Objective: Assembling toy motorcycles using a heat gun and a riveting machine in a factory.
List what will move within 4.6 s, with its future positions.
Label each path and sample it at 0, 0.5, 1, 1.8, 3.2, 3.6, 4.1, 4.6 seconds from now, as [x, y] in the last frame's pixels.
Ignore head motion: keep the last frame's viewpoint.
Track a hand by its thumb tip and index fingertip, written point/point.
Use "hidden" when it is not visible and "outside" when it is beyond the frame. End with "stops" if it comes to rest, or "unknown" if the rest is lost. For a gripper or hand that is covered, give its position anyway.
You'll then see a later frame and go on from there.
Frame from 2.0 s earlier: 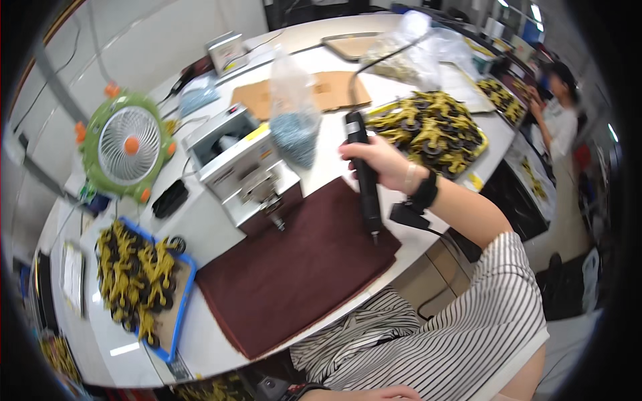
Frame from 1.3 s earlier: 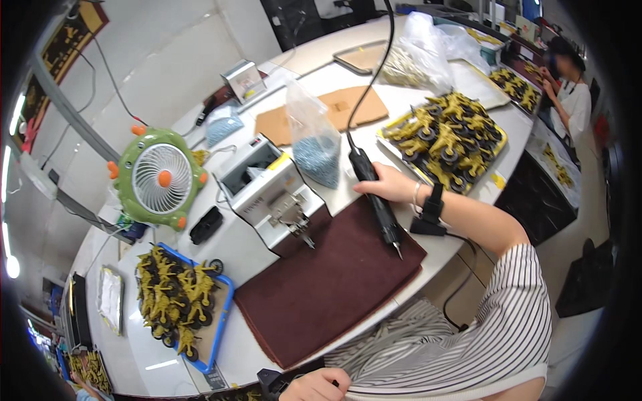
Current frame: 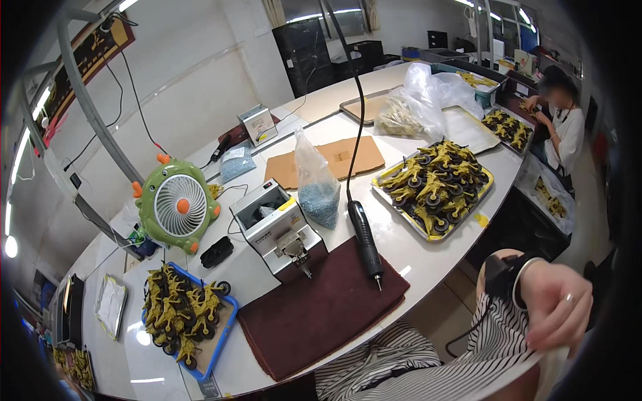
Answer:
yellow toy motorcycle: [205, 302] [205, 302] [205, 302] [205, 302] [208, 301] [200, 301] [195, 305] [300, 307]
left hand: outside outside [357, 394]/[354, 392] [254, 381]/[242, 370] [226, 316]/[194, 294] [208, 316]/[179, 291] [205, 321]/[175, 292] [306, 327]/[305, 286]
right hand: [543, 353]/[545, 358] [464, 369]/[462, 364] [397, 376]/[402, 369] [421, 365]/[416, 358] [443, 333]/[432, 332] [440, 326]/[434, 324] [434, 304]/[436, 300] [389, 298]/[382, 285]

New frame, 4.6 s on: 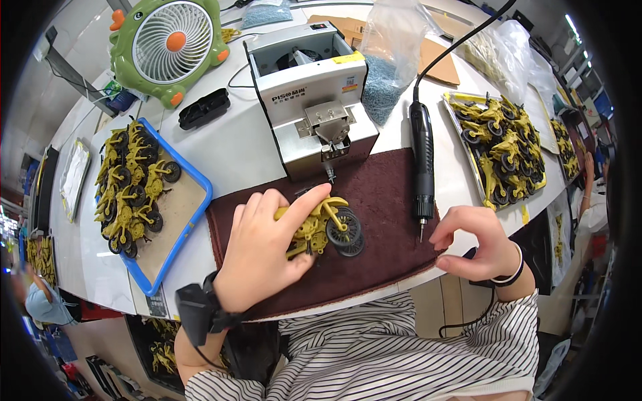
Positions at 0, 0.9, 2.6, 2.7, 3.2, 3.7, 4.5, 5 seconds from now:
yellow toy motorcycle: [311, 226] [405, 206] [368, 214] [369, 215] [373, 217] stops
yellow toy motorcycle: hidden [337, 256] [338, 254] [339, 254] [354, 256] hidden hidden hidden
left hand: [303, 252]/[328, 193] [343, 289]/[338, 239] [362, 272]/[361, 229] [361, 275]/[362, 233] [382, 269]/[386, 221] [375, 259]/[383, 217] [378, 262]/[386, 218] [379, 262]/[385, 219]
right hand: [435, 261]/[435, 240] [416, 199]/[392, 176] [385, 231]/[352, 189] [386, 232]/[353, 190] [429, 142]/[446, 151] [411, 142]/[422, 140] [472, 145]/[457, 106] [458, 162]/[455, 120]

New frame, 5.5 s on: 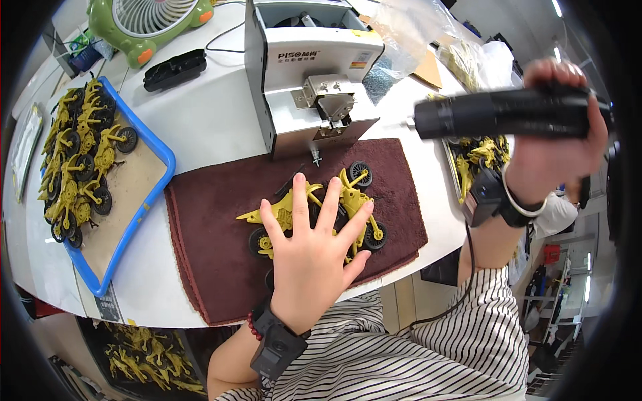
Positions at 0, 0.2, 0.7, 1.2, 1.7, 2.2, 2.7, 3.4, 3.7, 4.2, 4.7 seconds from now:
black electric screwdriver: [507, 113] [467, 77] [436, 66] [436, 61] [474, 100] [465, 118] [446, 116] [433, 58] [459, 134] [424, 132] [449, 156]
right hand: [591, 112]/[572, 76] [546, 61]/[526, 33] [546, 24]/outside [541, 26]/outside [557, 33]/[531, 10] [503, 105]/[483, 73] [482, 108]/[463, 73] outside [566, 119]/[546, 69] [493, 142]/[470, 91] unknown

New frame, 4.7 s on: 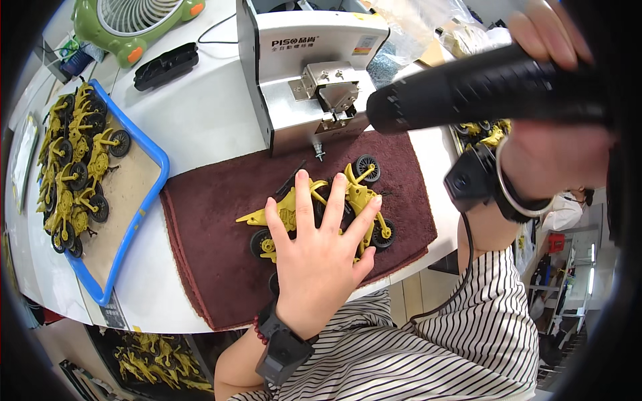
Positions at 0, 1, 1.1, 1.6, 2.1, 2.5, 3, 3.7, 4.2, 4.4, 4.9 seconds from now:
black electric screwdriver: [489, 167] [503, 192] [503, 186] [502, 163] [449, 44] [469, 87] [501, 177] [504, 164] [433, 28] [419, 30] [490, 237]

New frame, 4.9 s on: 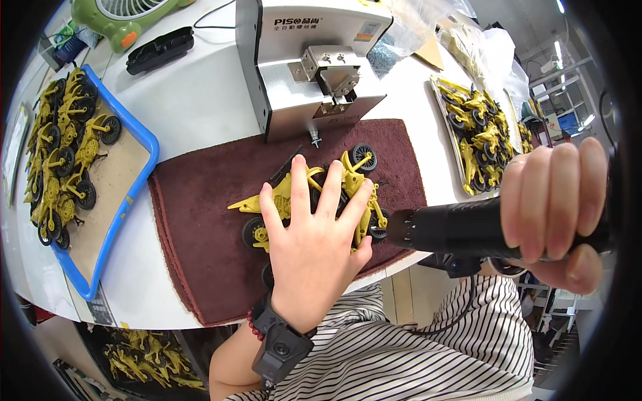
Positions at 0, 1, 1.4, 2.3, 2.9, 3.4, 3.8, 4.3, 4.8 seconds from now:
black electric screwdriver: [502, 227] [516, 105] [443, 4] [488, 42] [465, 29] [525, 189] [514, 223] [505, 220] [479, 31]

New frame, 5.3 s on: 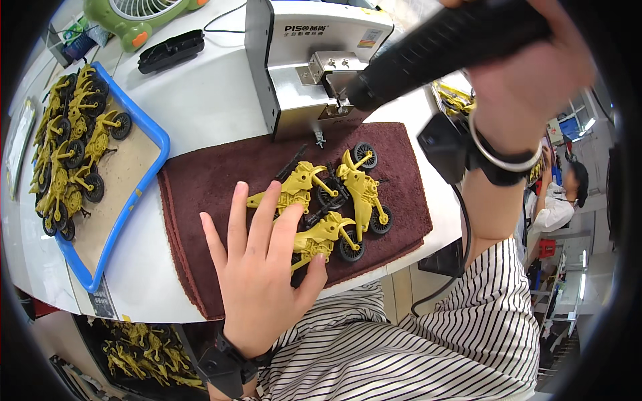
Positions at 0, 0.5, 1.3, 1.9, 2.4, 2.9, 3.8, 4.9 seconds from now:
black electric screwdriver: [451, 42] [466, 151] [466, 32] [458, 63] [424, 104] [474, 87] [455, 111] [454, 152]
yellow toy motorcycle: [291, 190] [292, 190] [291, 188] [293, 188] [291, 188] [294, 187] [296, 187] [304, 185]
left hand: [306, 258]/[296, 209] [316, 252]/[303, 192] [314, 250]/[305, 190] [315, 250]/[305, 190] [319, 250]/[292, 201] [321, 247]/[297, 198] [318, 242]/[284, 188] [326, 237]/[294, 187]

